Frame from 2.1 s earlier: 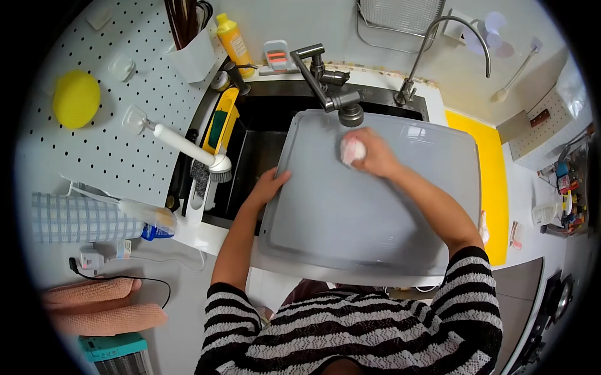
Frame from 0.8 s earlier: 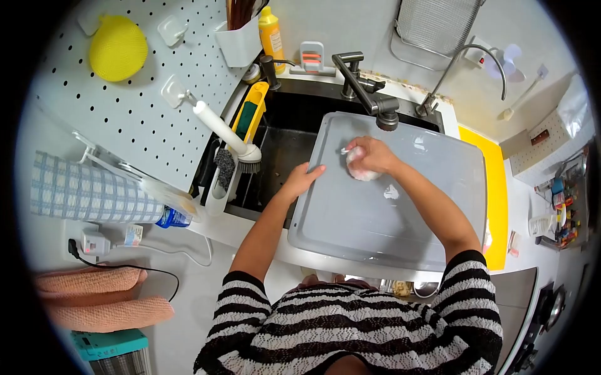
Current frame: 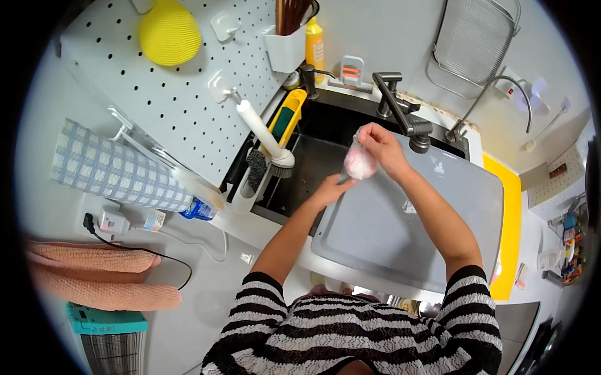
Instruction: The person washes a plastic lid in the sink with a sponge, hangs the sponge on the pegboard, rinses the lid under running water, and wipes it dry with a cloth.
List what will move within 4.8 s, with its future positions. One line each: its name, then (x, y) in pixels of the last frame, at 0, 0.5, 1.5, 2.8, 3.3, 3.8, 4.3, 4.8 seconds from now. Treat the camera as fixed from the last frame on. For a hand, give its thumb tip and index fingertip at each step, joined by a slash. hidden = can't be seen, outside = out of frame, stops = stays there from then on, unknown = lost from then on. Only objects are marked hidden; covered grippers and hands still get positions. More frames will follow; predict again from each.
large gray plastic lid: (413, 214) (410, 213) (409, 212) (420, 215) (420, 214) (443, 217) (463, 229) (466, 232)
pink and white ball sponge: (360, 163) (288, 69) (254, 70) stops
left hand: (353, 182)/(346, 181) (354, 182)/(350, 182) (357, 183)/(345, 180) (348, 176)/(350, 179) (345, 173)/(350, 176) (374, 159)/(377, 163) (386, 157)/(385, 163) (370, 184)/(367, 192)
right hand: (360, 135)/(360, 138) (277, 26)/(278, 29) (234, 26)/(237, 24) (416, 105)/(413, 99) (490, 181)/(499, 171) (519, 243)/(512, 243) (545, 253)/(538, 253) (542, 253)/(532, 254)

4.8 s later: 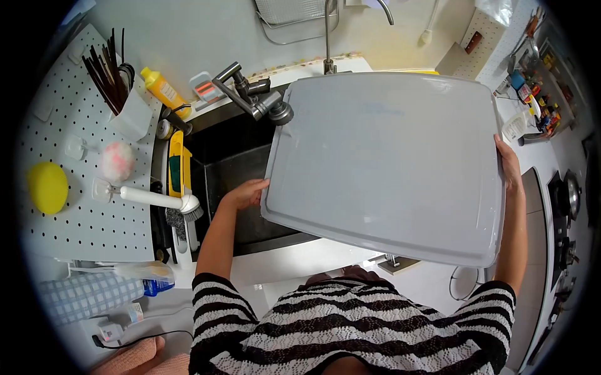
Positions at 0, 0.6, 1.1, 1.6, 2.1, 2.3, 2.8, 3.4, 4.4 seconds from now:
large gray plastic lid: (387, 164) (380, 165) (365, 169) (354, 170) (364, 168) (371, 169) (372, 188) (350, 134) (358, 90)
left hand: (268, 177)/(275, 183) (263, 167)/(267, 174) (265, 143)/(258, 126) (268, 97)/(279, 78) (265, 101)/(270, 81) (277, 116)/(273, 94) (255, 175)/(255, 165) (198, 176)/(222, 182) (228, 172)/(229, 173)
right hand: (496, 134)/(485, 140) (478, 137)/(469, 143) (468, 141)/(458, 146) (456, 139)/(446, 145) (461, 143)/(452, 149) (466, 144)/(457, 150) (471, 129)/(462, 127) (470, 115)/(466, 115) (478, 103)/(478, 106)

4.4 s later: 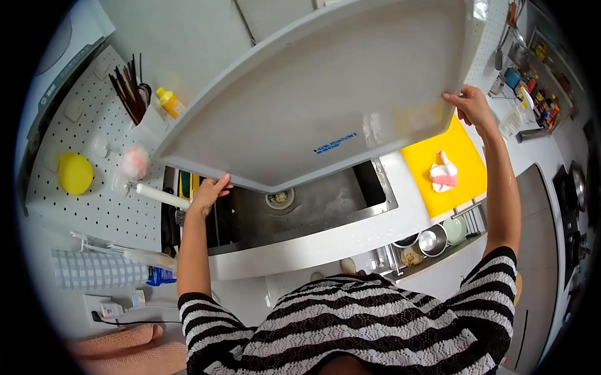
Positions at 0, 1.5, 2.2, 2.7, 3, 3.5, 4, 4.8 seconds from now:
large gray plastic lid: (329, 98) (332, 98) (320, 106) (313, 107) (312, 115) (321, 129) (349, 112) (369, 193)
left hand: (228, 175)/(230, 177) (243, 174)/(246, 176) (242, 175)/(244, 175) (239, 177)/(240, 176) (235, 179)/(237, 179) (231, 182)/(233, 182) (232, 189)/(229, 187) (244, 215)/(246, 208)
right hand: (444, 94)/(447, 98) (451, 58)/(462, 69) (454, 65)/(458, 68) (459, 73)/(463, 78) (462, 89)/(465, 93) (472, 118)/(473, 119) (473, 104)/(474, 109) (464, 149)/(477, 157)

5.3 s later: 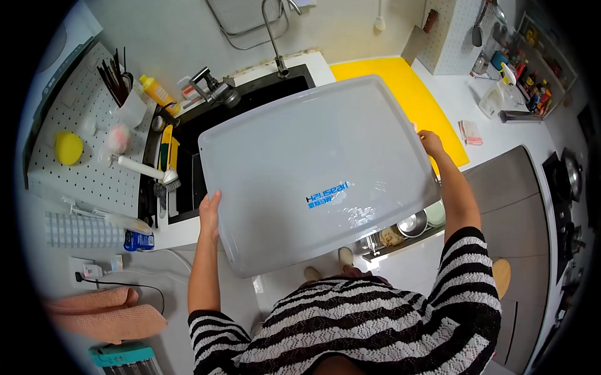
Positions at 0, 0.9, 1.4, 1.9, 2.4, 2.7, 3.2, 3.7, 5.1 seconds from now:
large gray plastic lid: (317, 173) (323, 173) (321, 176) (318, 176) (311, 171) (302, 172) (307, 171) (313, 170) (321, 179)
pink and white cloth: hidden (321, 127) (351, 101) (360, 97) (237, 130) (223, 158) (246, 223) (352, 186) (347, 219)
left hand: (219, 191)/(223, 188) (229, 178)/(225, 179) (230, 178)/(225, 180) (229, 179)/(226, 179) (230, 179)/(223, 180) (222, 179)/(222, 182) (225, 178)/(221, 186) (230, 178)/(223, 182) (230, 178)/(223, 181)
right hand: (416, 137)/(418, 136) (310, 138)/(312, 123) (341, 106)/(347, 89) (349, 103)/(357, 86) (228, 140)/(229, 122) (225, 169)/(214, 154) (255, 239)/(233, 223) (344, 208)/(337, 179) (350, 243)/(340, 218)

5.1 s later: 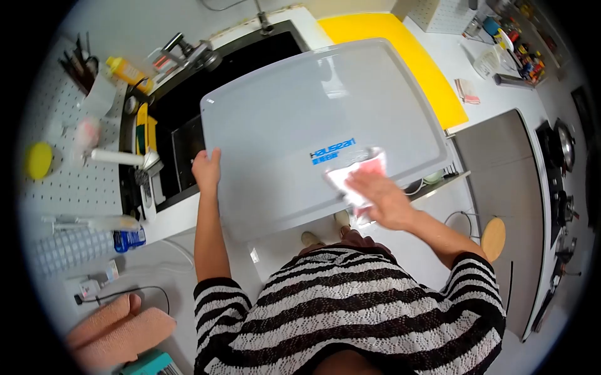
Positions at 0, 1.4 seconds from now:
pink and white cloth: (359, 182) (317, 150)
right hand: (364, 208)/(352, 181) (316, 167)/(308, 139)

